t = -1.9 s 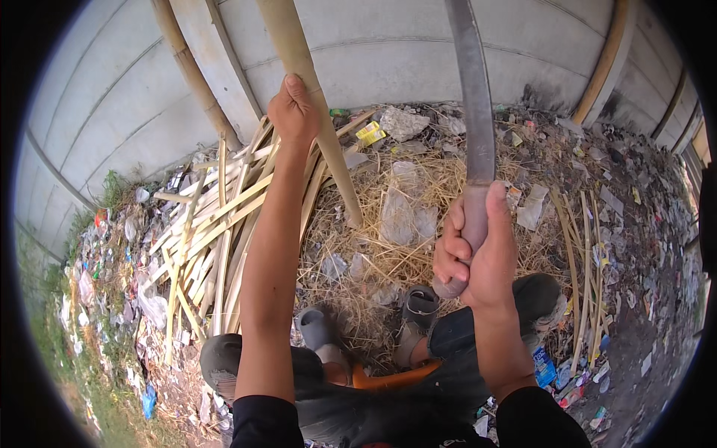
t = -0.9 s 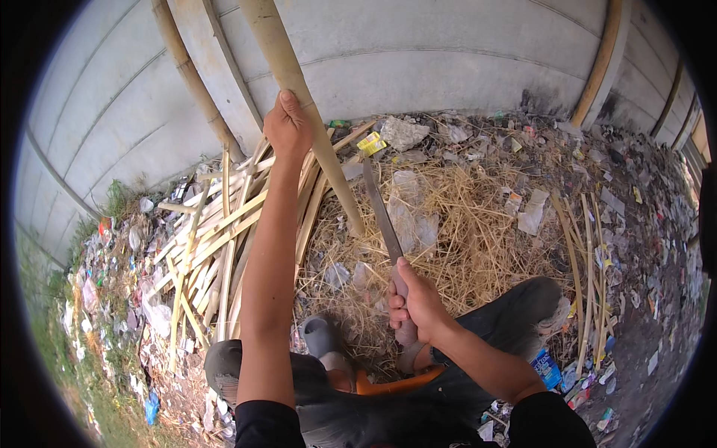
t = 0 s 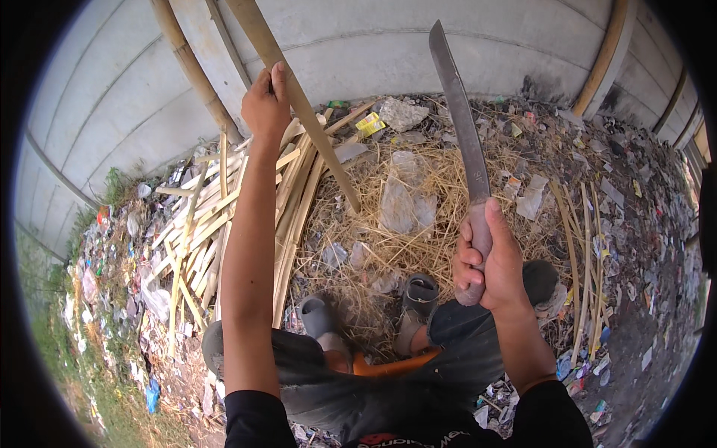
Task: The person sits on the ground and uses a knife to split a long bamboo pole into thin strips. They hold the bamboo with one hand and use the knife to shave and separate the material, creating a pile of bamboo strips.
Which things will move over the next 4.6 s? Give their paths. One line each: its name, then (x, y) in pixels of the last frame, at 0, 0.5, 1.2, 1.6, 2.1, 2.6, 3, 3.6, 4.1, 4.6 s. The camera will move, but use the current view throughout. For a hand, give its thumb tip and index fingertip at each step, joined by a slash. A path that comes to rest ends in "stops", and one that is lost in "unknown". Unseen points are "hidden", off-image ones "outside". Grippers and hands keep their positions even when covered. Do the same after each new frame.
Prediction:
split bamboo strip: (291, 92) (284, 103) (311, 99) (318, 104) (288, 114) (271, 115) (261, 114) (224, 163) (226, 230) (195, 199)
machete: (473, 162) (468, 199) (437, 210) (424, 147) (369, 161) (363, 233) (377, 254) (595, 229) (526, 323) (526, 313)
blue utility knife: hidden hidden hidden hidden hidden hidden hidden hidden (449, 325) (442, 292)
left hand: (281, 66)/(279, 74) (275, 69)/(266, 70) (311, 55)/(291, 55) (322, 52)/(302, 55) (283, 64)/(267, 72) (263, 70)/(252, 81) (253, 75)/(244, 85) (195, 135)/(189, 139) (163, 226)/(174, 226) (137, 286)/(148, 272)
right hand: (498, 198)/(464, 234) (487, 223)/(462, 255) (452, 234)/(436, 269) (434, 184)/(411, 225) (383, 201)/(372, 243) (370, 246)/(371, 269) (380, 256)/(378, 277) (583, 260)/(575, 276) (524, 340)/(536, 338) (451, 318)/(452, 308)

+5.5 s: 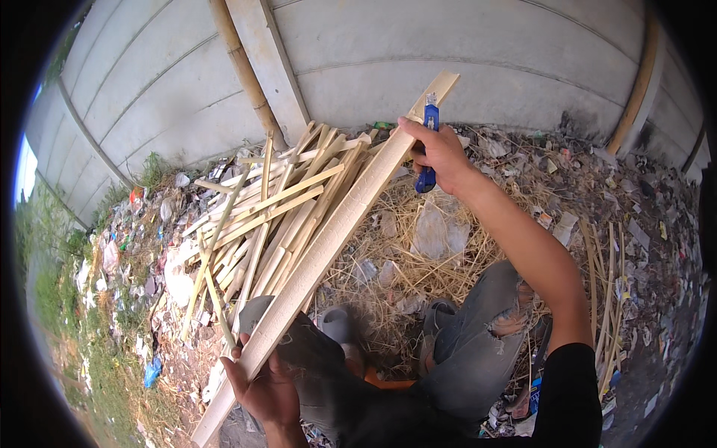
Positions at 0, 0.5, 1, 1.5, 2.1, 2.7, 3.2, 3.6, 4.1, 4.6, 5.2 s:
split bamboo strip: (325, 249) (346, 265) (341, 287) (339, 299) (351, 328) (334, 307) (352, 331) (345, 311) (337, 309) (337, 310) (357, 324)
blue utility knife: (429, 143) (371, 230) (384, 199) (371, 266) (435, 138) (369, 268) (437, 138) (396, 198) (370, 259) (393, 212) (420, 160)
left hand: (221, 362)/(239, 349) (353, 372)/(323, 325) (361, 299)/(331, 268) (355, 305)/(325, 271) (361, 339)/(342, 302) (345, 314)/(319, 280) (359, 342)/(343, 307) (358, 317)/(337, 287) (348, 315)/(329, 286) (355, 316)/(324, 291) (363, 338)/(343, 308)
right hand: (403, 120)/(403, 141) (339, 227)/(360, 244) (375, 204)/(381, 200) (359, 277)/(379, 272) (406, 154)/(428, 175) (355, 279)/(384, 277) (422, 132)/(444, 154) (381, 201)/(407, 214) (359, 269)/(383, 262) (381, 218)/(410, 229) (409, 159)/(432, 180)

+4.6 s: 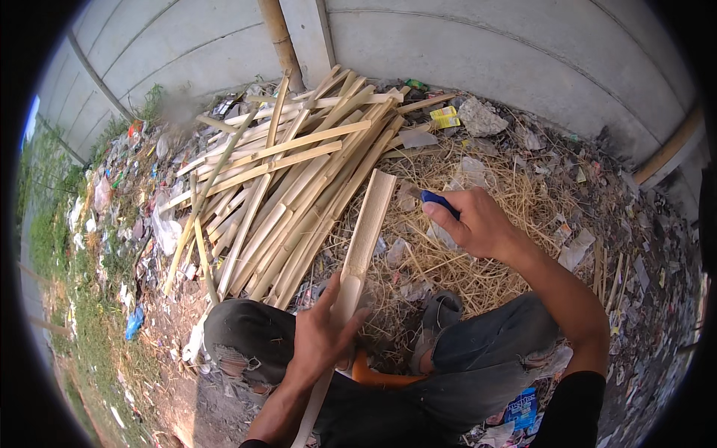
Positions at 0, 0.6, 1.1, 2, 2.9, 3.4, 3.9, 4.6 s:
split bamboo strip: (345, 305) (365, 323) (348, 306) (350, 307) (338, 296) (344, 300) (357, 308) (350, 303)
blue utility knife: (439, 203) (478, 142) (417, 220) (463, 169) (424, 202) (410, 222) (442, 179) (421, 204)
left hand: (367, 316)/(332, 277) (370, 340)/(351, 300) (367, 316)/(335, 278) (366, 316)/(341, 277) (354, 306)/(325, 266) (358, 309)/(329, 269) (371, 322)/(344, 280) (366, 319)/(336, 280)
right hand: (424, 210)/(451, 225) (465, 137)/(482, 167) (399, 227)/(427, 237) (449, 171)/(467, 196) (406, 211)/(429, 221) (397, 227)/(410, 224) (424, 177)/(445, 198) (407, 200)/(427, 219)

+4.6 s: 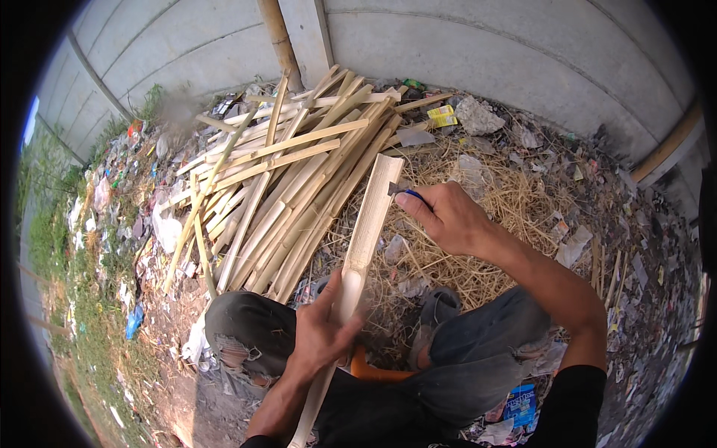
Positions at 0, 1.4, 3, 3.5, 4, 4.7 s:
blue utility knife: (417, 197) (392, 237) (408, 226) (378, 262) (374, 268) (465, 160)
left hand: (364, 312)/(335, 273) (359, 301)/(332, 262) (354, 307)/(356, 269) (352, 297)/(356, 273) (350, 298)/(355, 274) (347, 311)/(359, 287)
right hand: (402, 193)/(423, 212) (365, 253)/(398, 254) (385, 235)/(412, 247) (369, 267)/(392, 262) (367, 256)/(392, 254) (453, 149)/(464, 172)

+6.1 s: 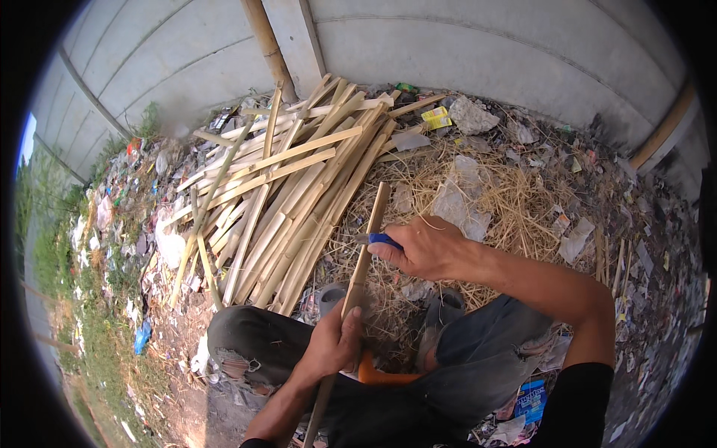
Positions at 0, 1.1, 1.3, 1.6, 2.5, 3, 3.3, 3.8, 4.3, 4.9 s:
blue utility knife: (387, 241) (403, 214) (391, 197) (384, 213) (375, 258) (371, 264) (376, 264) (401, 192) (373, 255) (372, 270)
right hand: (372, 247)/(398, 246) (387, 222)/(401, 229) (374, 221)/(389, 229) (365, 232)/(383, 243) (353, 266)/(383, 271) (348, 274)/(387, 276) (350, 276)/(389, 284) (388, 195)/(406, 210) (360, 243)/(383, 248) (350, 273)/(384, 285)

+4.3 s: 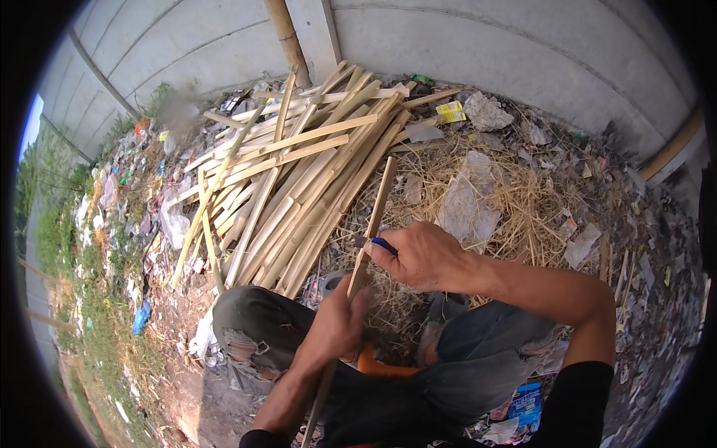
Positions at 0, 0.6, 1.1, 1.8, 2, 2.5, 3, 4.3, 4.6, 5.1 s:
blue utility knife: (384, 244) (382, 260) (383, 241) (381, 249) (381, 253) (403, 217) (401, 207) (384, 234) (384, 242) (425, 165)
left hand: (366, 292)/(366, 280) (367, 291)/(366, 278) (364, 290)/(359, 282) (363, 290)/(358, 278) (364, 292)/(359, 278) (367, 288)/(356, 267) (366, 287)/(349, 265) (359, 285)/(341, 257) (361, 286)/(342, 259) (377, 295)/(348, 264)
right hand: (372, 232)/(394, 238) (360, 262)/(393, 276) (372, 235)/(396, 245) (359, 257)/(392, 265) (368, 256)/(400, 266) (392, 209)/(414, 221) (380, 209)/(408, 225) (364, 252)/(397, 247) (365, 250)/(399, 261) (409, 168)/(433, 186)

